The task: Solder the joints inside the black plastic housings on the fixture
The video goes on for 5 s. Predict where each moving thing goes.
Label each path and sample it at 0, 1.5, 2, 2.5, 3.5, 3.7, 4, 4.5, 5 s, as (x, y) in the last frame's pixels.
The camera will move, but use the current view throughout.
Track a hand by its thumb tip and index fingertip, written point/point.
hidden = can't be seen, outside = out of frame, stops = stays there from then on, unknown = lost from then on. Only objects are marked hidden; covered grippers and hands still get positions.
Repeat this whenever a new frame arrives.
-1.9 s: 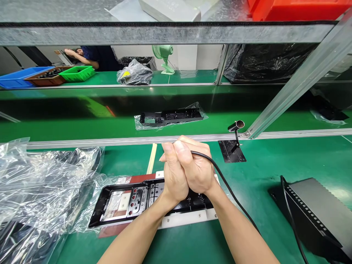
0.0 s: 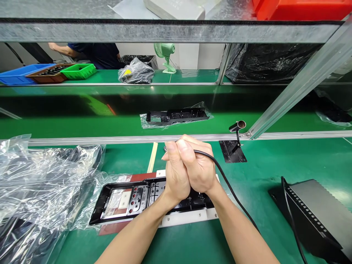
left hand: (176, 140)/(186, 159) (175, 141)/(193, 157) (175, 141)/(194, 159) stops

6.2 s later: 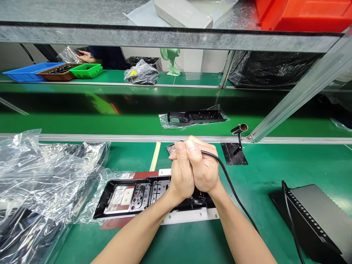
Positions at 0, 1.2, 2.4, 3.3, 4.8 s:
yellow-handled soldering iron with black cord: (195, 158) (194, 172) (189, 177) stops
left hand: (181, 142)/(193, 161) (158, 174)/(164, 174) (158, 187)/(158, 171) stops
right hand: (188, 143)/(169, 159) (211, 146)/(198, 167) (209, 152)/(199, 178) (209, 155)/(198, 180) (207, 156)/(199, 180)

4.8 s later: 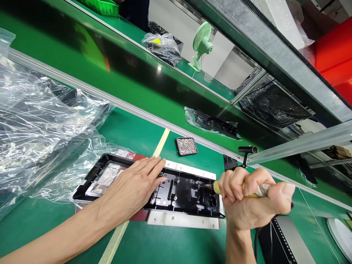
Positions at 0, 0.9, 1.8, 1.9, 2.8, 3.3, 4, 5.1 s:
yellow-handled soldering iron with black cord: (237, 188) (236, 188) (240, 189) (240, 189) (244, 189) (257, 189) (260, 197) (205, 195)
right hand: (280, 177)/(251, 196) (283, 176)/(251, 196) (284, 178)/(249, 196) (284, 177)/(249, 195) (268, 172)/(252, 192) (316, 178)/(279, 192) outside/(303, 207) (259, 164)/(230, 199)

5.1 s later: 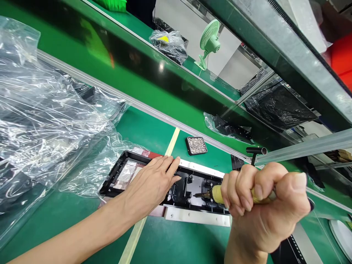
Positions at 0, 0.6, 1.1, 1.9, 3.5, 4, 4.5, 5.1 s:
yellow-handled soldering iron with black cord: (237, 194) (226, 194) (244, 207) (252, 189) (221, 196) (223, 198) (259, 205) (262, 193)
left hand: (180, 176)/(180, 159) (178, 177)/(180, 160) (181, 172)/(186, 160) (276, 171)/(248, 163) unknown
right hand: (295, 168)/(265, 199) (266, 172)/(245, 203) (247, 176)/(230, 202) (262, 178)/(226, 160) (226, 215)/(213, 198) (234, 196)/(215, 192) (288, 214)/(222, 196) (268, 182)/(243, 175)

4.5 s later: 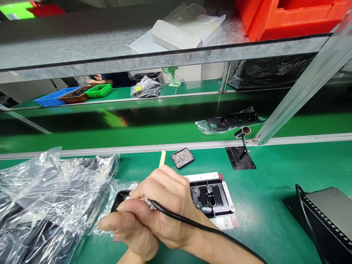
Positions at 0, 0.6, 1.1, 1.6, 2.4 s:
yellow-handled soldering iron with black cord: (151, 205) (159, 194) (155, 197) (154, 204) (148, 210)
left hand: (114, 209)/(135, 215) (124, 191)/(163, 189) (121, 198)/(157, 192) (146, 192)/(167, 189) (150, 194)/(168, 201)
right hand: (124, 209)/(131, 207) (138, 187)/(134, 187) (128, 190)/(126, 203) (121, 214)/(122, 206) (121, 206)/(119, 214)

